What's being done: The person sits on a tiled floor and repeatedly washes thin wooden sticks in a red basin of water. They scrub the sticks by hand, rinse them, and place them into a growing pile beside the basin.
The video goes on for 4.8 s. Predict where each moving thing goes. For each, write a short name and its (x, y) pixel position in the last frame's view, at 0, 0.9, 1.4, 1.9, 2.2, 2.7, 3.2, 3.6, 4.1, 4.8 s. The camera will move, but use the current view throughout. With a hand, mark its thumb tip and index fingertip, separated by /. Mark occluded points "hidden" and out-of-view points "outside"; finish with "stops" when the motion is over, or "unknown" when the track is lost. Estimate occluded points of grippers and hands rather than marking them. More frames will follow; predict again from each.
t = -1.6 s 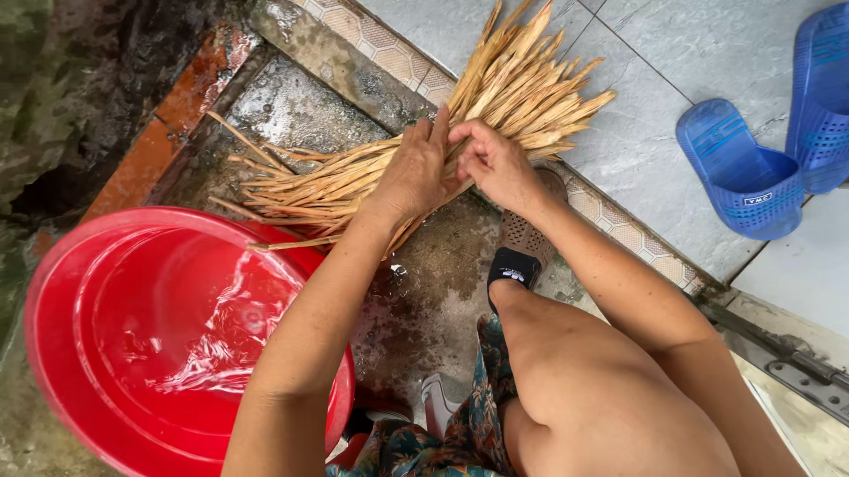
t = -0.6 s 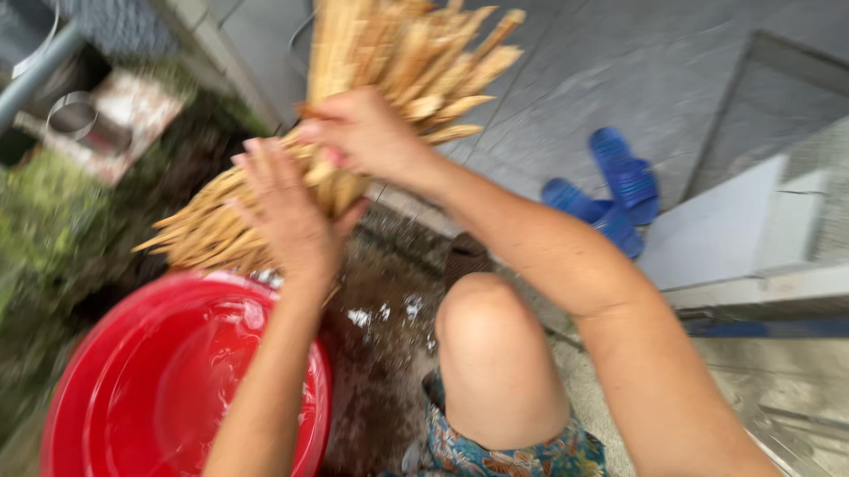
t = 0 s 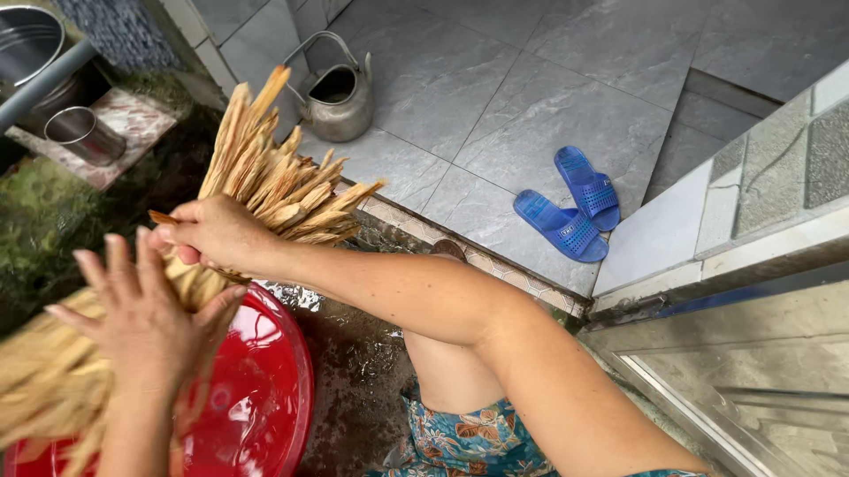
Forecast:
bundle of thin dried tan sticks: (192, 265) (214, 246) (192, 263) (167, 280) (158, 290) (129, 288) (152, 290) (198, 288) (260, 306) (269, 314)
left hand: (240, 291)/(137, 225) (192, 250)/(184, 242) (186, 241)/(183, 252) (160, 244)/(156, 259) (162, 244)/(150, 260) (180, 261)/(136, 252) (163, 288)/(149, 293) (189, 280)/(182, 275) (246, 285)/(246, 287) (263, 291)/(263, 288)
right hand: (156, 228)/(153, 242) (159, 237)/(153, 251) (125, 176)/(109, 171) (181, 249)/(136, 216) (179, 262)/(164, 236) (150, 258)/(168, 250) (124, 286)/(153, 277) (153, 268)/(175, 263) (216, 277)/(211, 268) (250, 298)/(273, 298)

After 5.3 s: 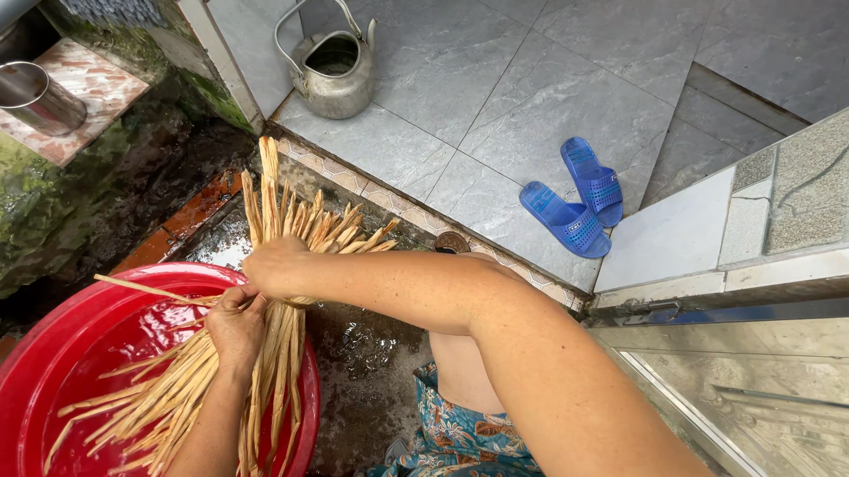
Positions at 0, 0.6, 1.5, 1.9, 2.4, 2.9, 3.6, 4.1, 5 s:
bundle of thin dried tan sticks: (269, 314) (271, 321) (274, 319) (275, 319) (283, 318) (281, 318) (283, 312) stops
left hand: (270, 291)/(264, 287) (274, 298)/(268, 293) (302, 298)/(286, 281) (314, 298)/(278, 280) (296, 287)/(275, 282) (298, 293)/(282, 293) (304, 292)/(294, 287) (307, 294)/(298, 288) (337, 313)/(276, 269)
right hand: (269, 288)/(280, 284) (267, 271)/(270, 266) (312, 259)/(317, 249) (275, 296)/(296, 288) (294, 262)/(305, 252) (320, 267)/(318, 261) (313, 273)/(320, 257) (314, 265)/(321, 263) (272, 230)/(257, 207)

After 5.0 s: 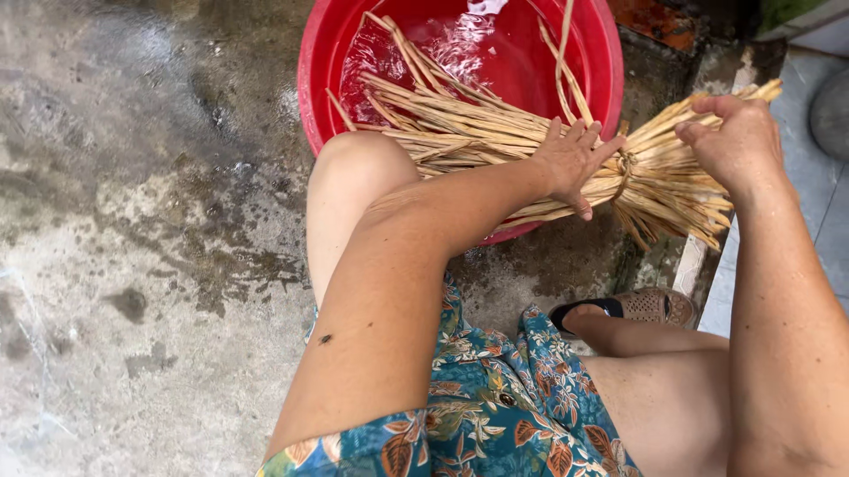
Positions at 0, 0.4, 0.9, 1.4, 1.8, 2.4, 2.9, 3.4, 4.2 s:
bundle of thin dried tan sticks: (570, 162) (573, 155) (587, 108) outside outside outside outside outside outside
left hand: (585, 221)/(618, 138) (580, 212)/(617, 139) (619, 143)/(635, 70) outside outside (832, 6)/outside outside outside outside
right hand: (683, 122)/(710, 92) (520, 330)/(463, 247) outside (778, 41)/outside outside outside (645, 43)/outside (628, 52)/outside (776, 46)/outside

